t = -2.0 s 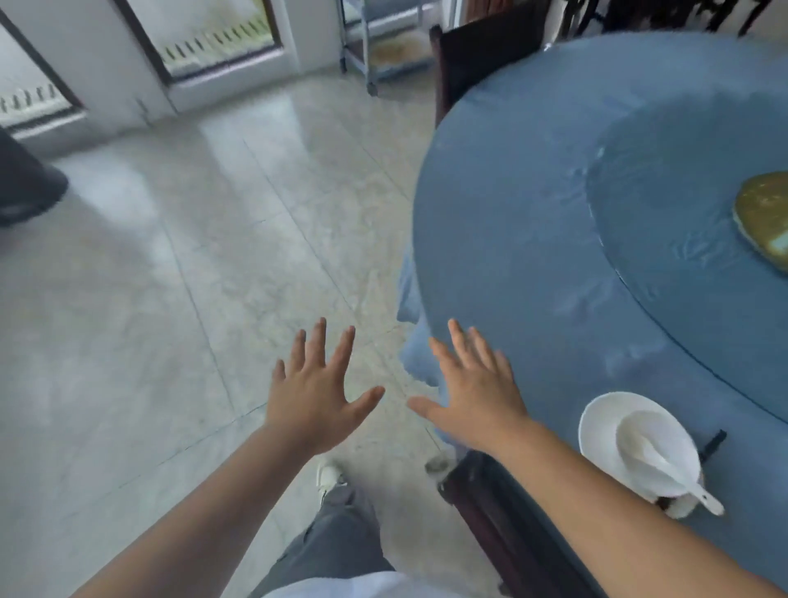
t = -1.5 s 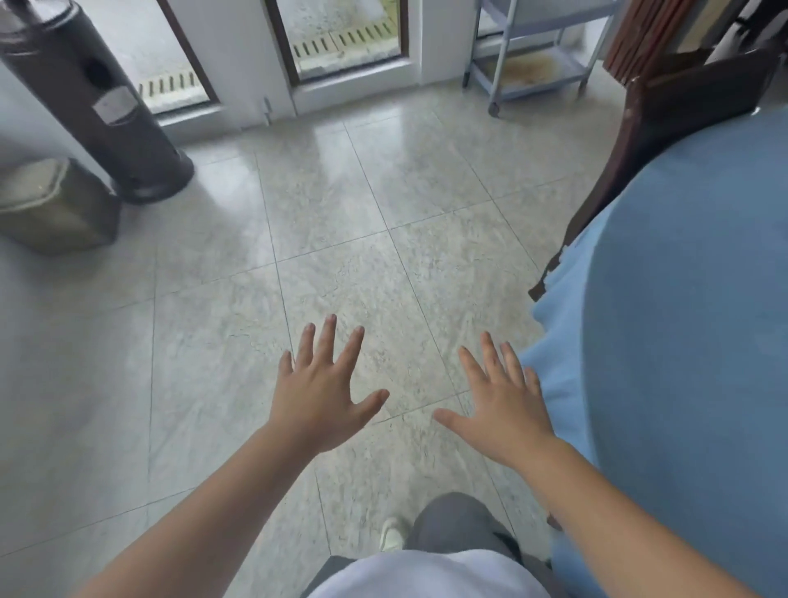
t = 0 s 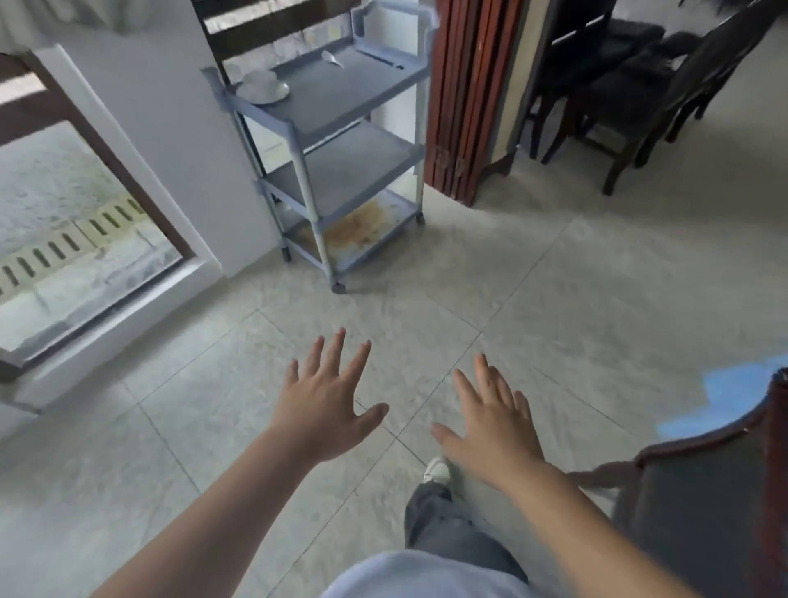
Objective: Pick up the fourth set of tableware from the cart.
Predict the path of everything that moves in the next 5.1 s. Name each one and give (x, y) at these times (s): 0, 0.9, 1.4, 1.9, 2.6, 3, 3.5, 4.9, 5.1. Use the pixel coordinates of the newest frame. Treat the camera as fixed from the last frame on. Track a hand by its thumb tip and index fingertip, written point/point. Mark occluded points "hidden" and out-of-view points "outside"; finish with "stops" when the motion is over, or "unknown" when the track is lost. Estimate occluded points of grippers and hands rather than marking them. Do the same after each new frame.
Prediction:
white ceramic spoon: (331, 58) (331, 58) (331, 58) (331, 58) (335, 53) (357, 43) (361, 45) (311, 46) (294, 56)
pair of black chopsticks: (379, 58) (379, 58) (379, 58) (379, 58) (372, 57) (376, 49) (370, 44) (309, 45) (294, 57)
left hand: (388, 404)/(367, 337) (378, 105)/(364, 87) (381, 68)/(363, 64) (360, 60)/(348, 64) (343, 67)/(345, 67) (366, 53)/(366, 53) (373, 55)/(373, 58) (304, 56)/(304, 62) (258, 80)/(264, 94)
right hand: (433, 421)/(459, 366) (399, 132)/(406, 109) (405, 80)/(403, 70) (396, 60)/(400, 57) (395, 66)/(395, 61) (382, 60)/(377, 62) (378, 53)/(376, 54) (309, 53)/(315, 54) (293, 64)/(296, 66)

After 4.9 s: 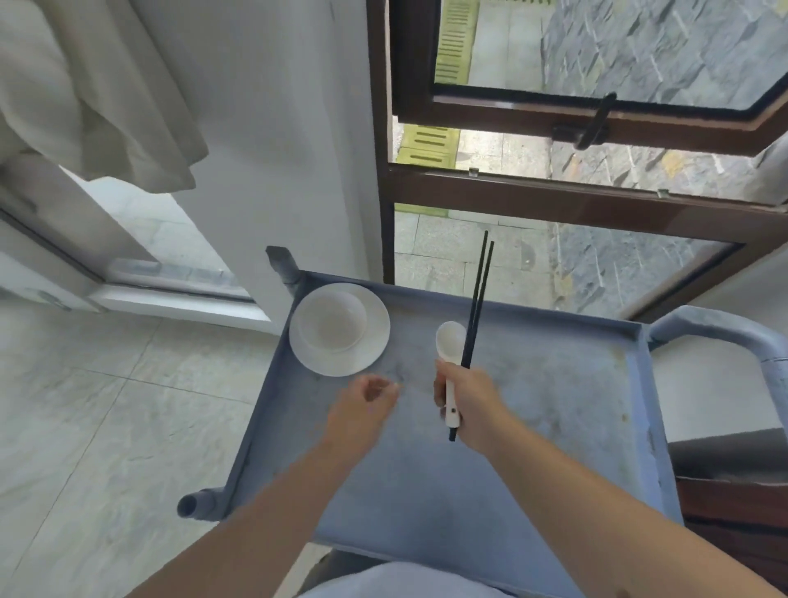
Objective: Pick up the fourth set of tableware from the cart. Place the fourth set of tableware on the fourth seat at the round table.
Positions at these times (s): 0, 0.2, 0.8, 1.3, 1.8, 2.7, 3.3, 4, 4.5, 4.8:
white ceramic spoon: (451, 361) (430, 326) (395, 309) (407, 331) (416, 385) outside hidden hidden hidden hidden
pair of black chopsticks: (472, 335) (448, 313) (401, 292) (421, 322) (428, 360) outside hidden hidden hidden hidden
small white bowl: (332, 321) (332, 321) (342, 326) (347, 350) (348, 435) outside hidden hidden hidden hidden
round white plate: (340, 329) (340, 330) (350, 336) (358, 357) (361, 434) outside hidden hidden hidden hidden
left hand: (394, 384)/(391, 386) (298, 340)/(294, 361) (323, 347)/(296, 327) (320, 359)/(304, 329) (311, 455)/(326, 439) unknown
right hand: (434, 366)/(437, 384) (416, 336)/(413, 345) (390, 331)/(391, 330) (400, 359)/(398, 348) (420, 422)/(416, 414) outside unknown

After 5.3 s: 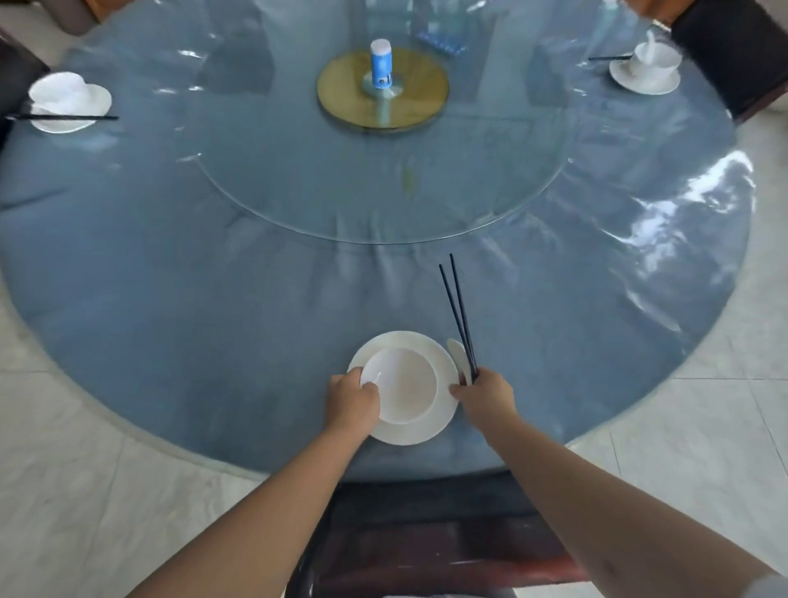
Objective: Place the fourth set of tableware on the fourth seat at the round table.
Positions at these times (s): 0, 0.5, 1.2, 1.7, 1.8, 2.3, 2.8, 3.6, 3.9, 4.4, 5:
white ceramic spoon: (459, 360) (482, 336) (433, 357) (428, 370) (427, 367) (422, 368) (422, 360) (428, 373) stops
pair of black chopsticks: (467, 339) (486, 317) (491, 312) (488, 325) (483, 327) (468, 325) (466, 333) (480, 350) (520, 352) (509, 373) (460, 370)
small white bowl: (399, 385) (408, 371) (414, 372) (414, 372) (414, 372) (410, 365) (413, 357) (412, 368) stops
round white plate: (403, 387) (411, 373) stops
left hand: (362, 385)/(367, 378) (387, 368)/(368, 361) (399, 363)/(408, 367) (418, 404)/(385, 346) (421, 415)/(384, 346) (411, 399)/(386, 343) (411, 393)/(399, 383) (401, 407)/(402, 370) (467, 423)/(476, 433) (490, 443)/(506, 454) (461, 438)/(466, 440)
right hand: (452, 387)/(461, 389) (478, 358)/(478, 375) (456, 355)/(460, 367) (460, 368)/(460, 372) (456, 367)/(456, 372) (446, 353)/(463, 355) (452, 359)/(455, 363) (465, 368)/(464, 387) (489, 353)/(472, 385) (465, 387)/(477, 413) (456, 406)/(453, 414)

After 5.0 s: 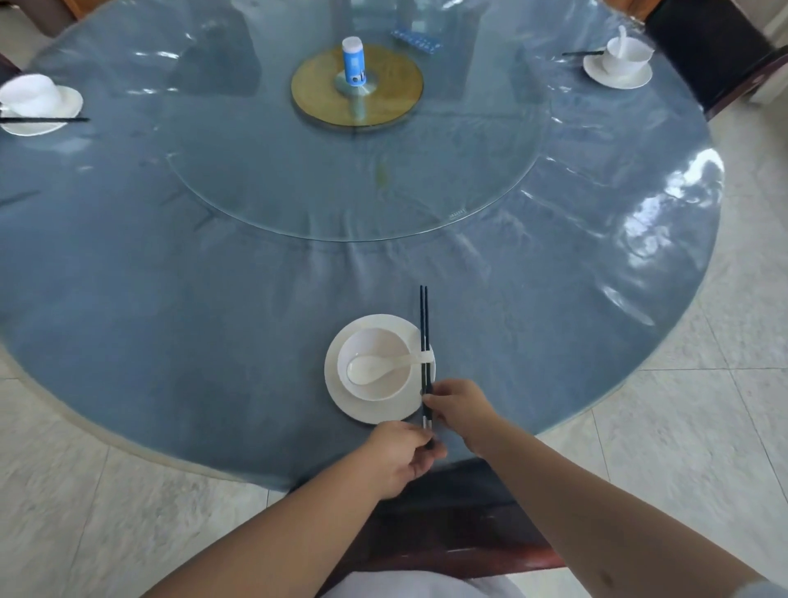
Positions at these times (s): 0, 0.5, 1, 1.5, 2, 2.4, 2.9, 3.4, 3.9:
small white bowl: (374, 364) (374, 364) (374, 364) (374, 364) (374, 364) (374, 364) (390, 368) stops
round white plate: (379, 370) (379, 370) (379, 370) (383, 370) (386, 371) (394, 373) stops
left hand: (430, 434)/(436, 436) (420, 440)/(426, 444) (403, 434)/(396, 441) (332, 365)/(349, 370) (339, 370)/(348, 384) (352, 373)/(359, 381) (362, 374)/(353, 346) (357, 379)/(352, 346) (358, 379)/(343, 349)
right hand: (427, 402)/(423, 410) (418, 406)/(428, 409) (423, 402)/(432, 409) (434, 370)/(435, 374) (443, 371)/(438, 372) (450, 378)/(455, 359) (444, 459)/(428, 394) stops

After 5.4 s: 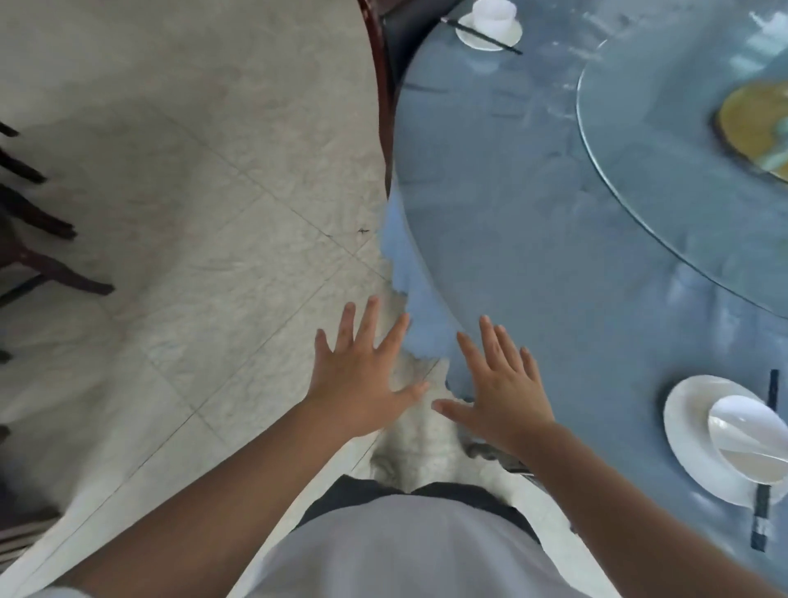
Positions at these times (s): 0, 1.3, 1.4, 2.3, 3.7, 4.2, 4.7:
left hand: (426, 380)/(400, 309) (271, 55)/(262, 27) (264, 29)/(261, 0) outside (470, 15)/(510, 14) stops
right hand: (435, 397)/(462, 330) (287, 73)/(313, 43) (286, 48)/(316, 23) (421, 0)/(451, 8) (438, 15)/(461, 31) stops

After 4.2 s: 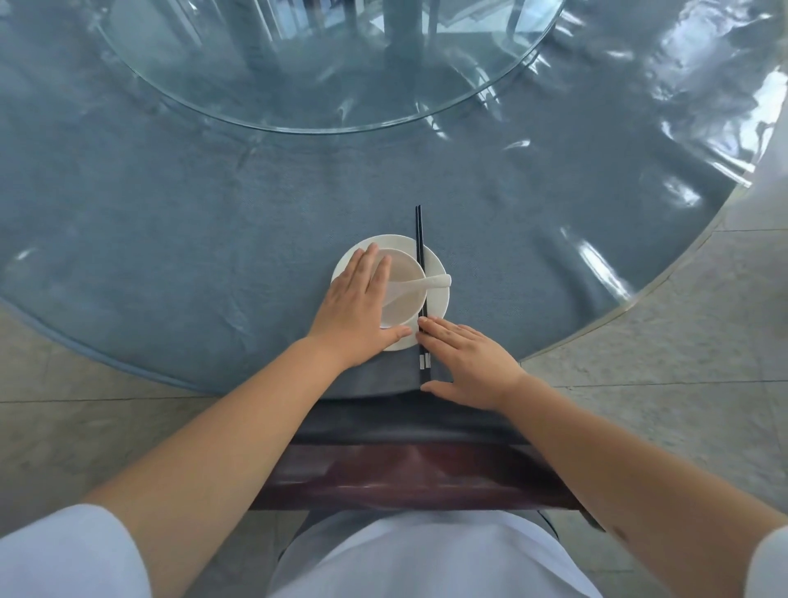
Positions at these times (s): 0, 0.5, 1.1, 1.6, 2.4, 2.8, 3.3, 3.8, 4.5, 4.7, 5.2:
left hand: (407, 326)/(381, 253) (406, 327)/(379, 253) (384, 340)/(345, 270) (259, 468)/(171, 400) outside outside outside outside outside outside outside
right hand: (425, 384)/(421, 331) (427, 386)/(422, 332) (447, 382)/(469, 306) (258, 474)/(248, 342) outside outside outside outside outside outside outside

